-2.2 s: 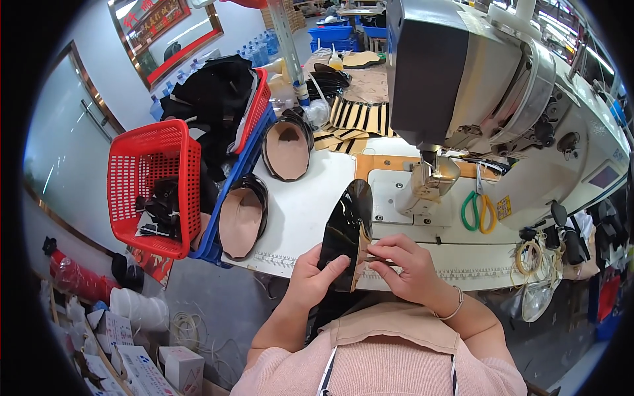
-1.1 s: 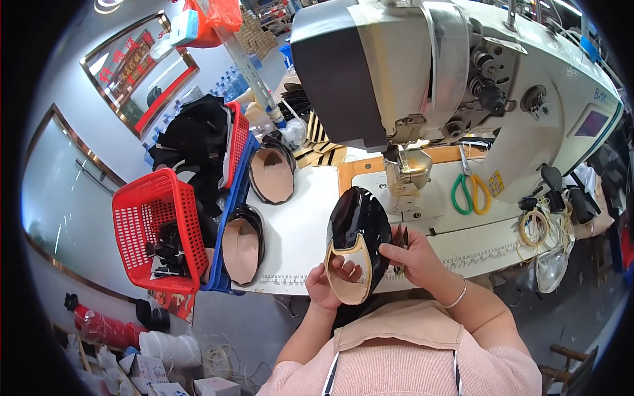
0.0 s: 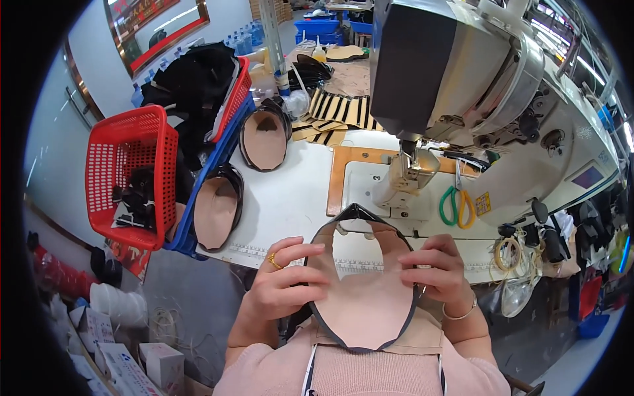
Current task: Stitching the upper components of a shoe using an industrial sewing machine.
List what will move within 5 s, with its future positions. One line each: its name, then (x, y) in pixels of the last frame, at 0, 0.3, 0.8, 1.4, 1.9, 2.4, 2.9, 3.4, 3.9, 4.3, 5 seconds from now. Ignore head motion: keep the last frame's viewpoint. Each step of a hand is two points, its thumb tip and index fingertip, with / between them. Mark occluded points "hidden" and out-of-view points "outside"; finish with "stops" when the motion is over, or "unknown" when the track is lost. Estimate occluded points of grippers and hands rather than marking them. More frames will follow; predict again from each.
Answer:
black patent shoe upper with beige lining: (363, 285) (352, 241) (404, 207) (387, 180) stops
small thread snips: (410, 233) (415, 233) hidden hidden hidden hidden hidden hidden hidden (452, 184) (434, 223)
left hand: (319, 288)/(321, 291) (345, 271)/(347, 252) (377, 202)/(384, 192) (377, 163)/(375, 155) (378, 161)/(378, 153) (378, 162)/(377, 152) (378, 165)/(382, 154) (377, 162)/(381, 156) (375, 160)/(379, 151) (378, 174)/(376, 153) (379, 169)/(371, 148)
right hand: (406, 276)/(405, 273) (395, 246)/(397, 215) (432, 211)/(424, 186) (417, 161)/(420, 157) (439, 168)/(443, 166) (420, 182)/(422, 159) (418, 184)/(419, 161) (418, 182)/(420, 162) (417, 180)/(419, 160) (441, 173)/(456, 165) (442, 194)/(437, 199)

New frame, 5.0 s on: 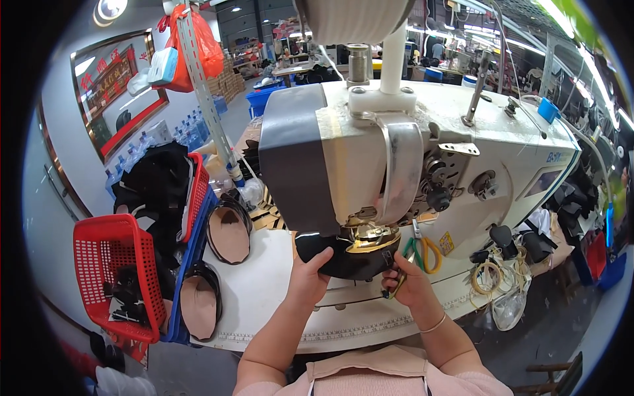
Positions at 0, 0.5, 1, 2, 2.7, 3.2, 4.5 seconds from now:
left hand: (330, 251)/(321, 231) (333, 254)/(324, 239) (321, 253)/(325, 241) (343, 274)/(340, 258) (343, 272)/(342, 256) (333, 262)/(335, 248) (340, 258)/(339, 241)
right hand: (399, 253)/(396, 259) (404, 244)/(405, 246) (405, 237)/(405, 233) (390, 216)/(394, 216) (393, 253)/(384, 243) (390, 257)/(385, 246) (388, 250)/(369, 239)

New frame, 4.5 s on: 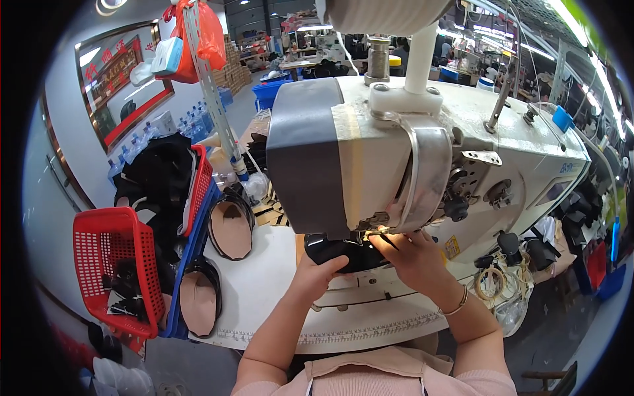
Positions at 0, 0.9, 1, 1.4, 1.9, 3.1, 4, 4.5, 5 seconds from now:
black patent shoe upper with beige lining: (347, 253) (358, 257) (358, 258) (371, 260) (364, 262) (361, 264) (353, 262) (355, 258) (360, 254)
small thread snips: hidden hidden hidden hidden hidden hidden (391, 288) (387, 276) (410, 251)
left hand: (345, 258)/(345, 240) (351, 251)/(348, 241) (349, 250)/(347, 240) (351, 249)/(346, 236) (351, 253)/(346, 239) (347, 250)/(345, 240) (357, 263)/(351, 250) (353, 246)/(348, 233) (345, 243)/(339, 231)
right hand: (395, 253)/(376, 240) (380, 281)/(374, 249) (374, 285)/(375, 250) (401, 256)/(403, 235) (386, 255)/(379, 242) (374, 276)/(378, 275) (373, 287)/(376, 280) (368, 272)/(371, 265) (388, 245)/(392, 244)

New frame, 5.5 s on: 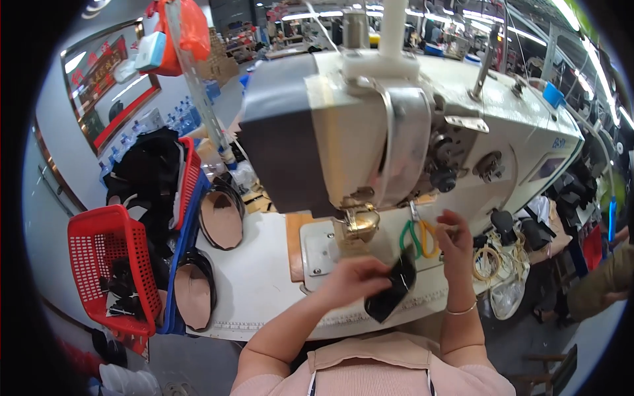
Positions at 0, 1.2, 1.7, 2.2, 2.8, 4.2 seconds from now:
black patent shoe upper with beige lining: (391, 287) (418, 293) (412, 292) (411, 283) (406, 281) (389, 282)
small thread snips: (448, 229) (427, 305) (431, 306) (429, 312) hidden hidden
left hand: (384, 279)/(385, 272) (397, 331)/(404, 322) (397, 330)/(403, 322) (413, 301)/(419, 293) (413, 298)/(414, 294) (386, 314)/(388, 308)
right hand: (438, 231)/(443, 214) (430, 316)/(433, 306) (434, 311)/(432, 307) (428, 315)/(429, 309) (423, 310)/(426, 305) (401, 319)/(402, 312)

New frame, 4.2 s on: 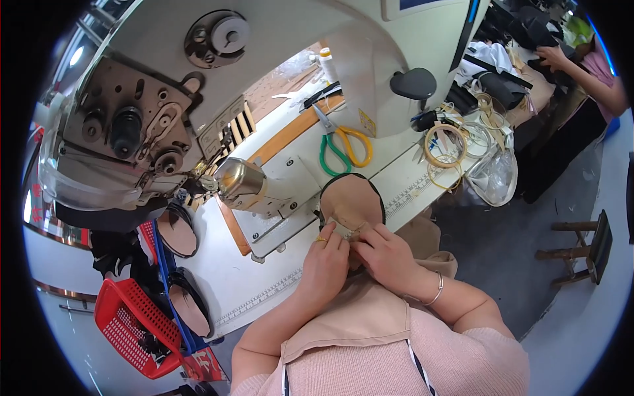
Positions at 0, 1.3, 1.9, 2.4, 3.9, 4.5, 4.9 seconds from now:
black patent shoe upper with beige lining: (352, 210) (338, 227) (277, 239) (190, 295) (186, 320) stops
black patent shoe upper with beige lining: (177, 231) (177, 231) (177, 231) (177, 231) (181, 235) (203, 275) (274, 220)
small thread snips: hidden hidden (486, 232) (376, 238) hidden (316, 228) hidden
left hand: (343, 255)/(343, 248) (306, 225)/(311, 210) (289, 231)/(297, 217) (204, 271)/(200, 265) (196, 208)/(187, 213) (197, 275)/(196, 254) (273, 231)/(277, 229)
right hand: (363, 255)/(358, 247) (348, 233)/(350, 214) (457, 259)/(455, 255) (365, 245)/(366, 241) (410, 261)/(409, 254) (304, 241)/(296, 229) (308, 183)/(284, 170)

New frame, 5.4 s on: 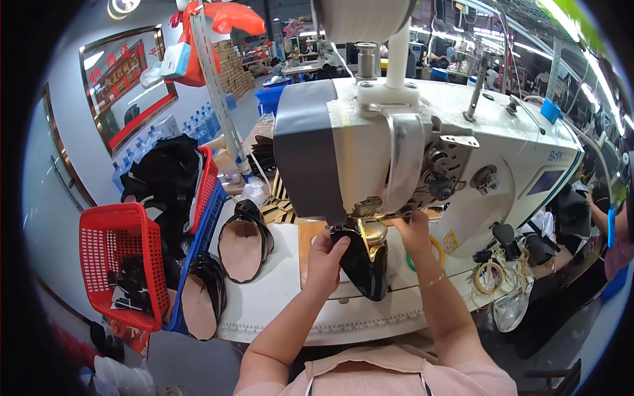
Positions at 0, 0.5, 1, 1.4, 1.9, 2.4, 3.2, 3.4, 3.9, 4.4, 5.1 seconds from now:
left hand: (346, 237)/(343, 234) (347, 241)/(342, 238) (350, 243)/(344, 242) (350, 243)/(345, 243) (350, 240)/(346, 238) (365, 271)/(363, 259) (361, 268)/(360, 255) (349, 264)/(370, 246) (364, 253)/(378, 246) (375, 256)/(381, 250) (371, 263)/(373, 255)
right hand: (385, 215)/(385, 207) (381, 227)/(382, 220) (377, 241)/(372, 227) (377, 242)/(372, 229) (378, 242)/(371, 226) (401, 233)/(407, 225) (381, 259)/(384, 245) (387, 257)/(390, 250) (387, 262)/(384, 254) (391, 263)/(384, 256) (393, 261)/(391, 257)

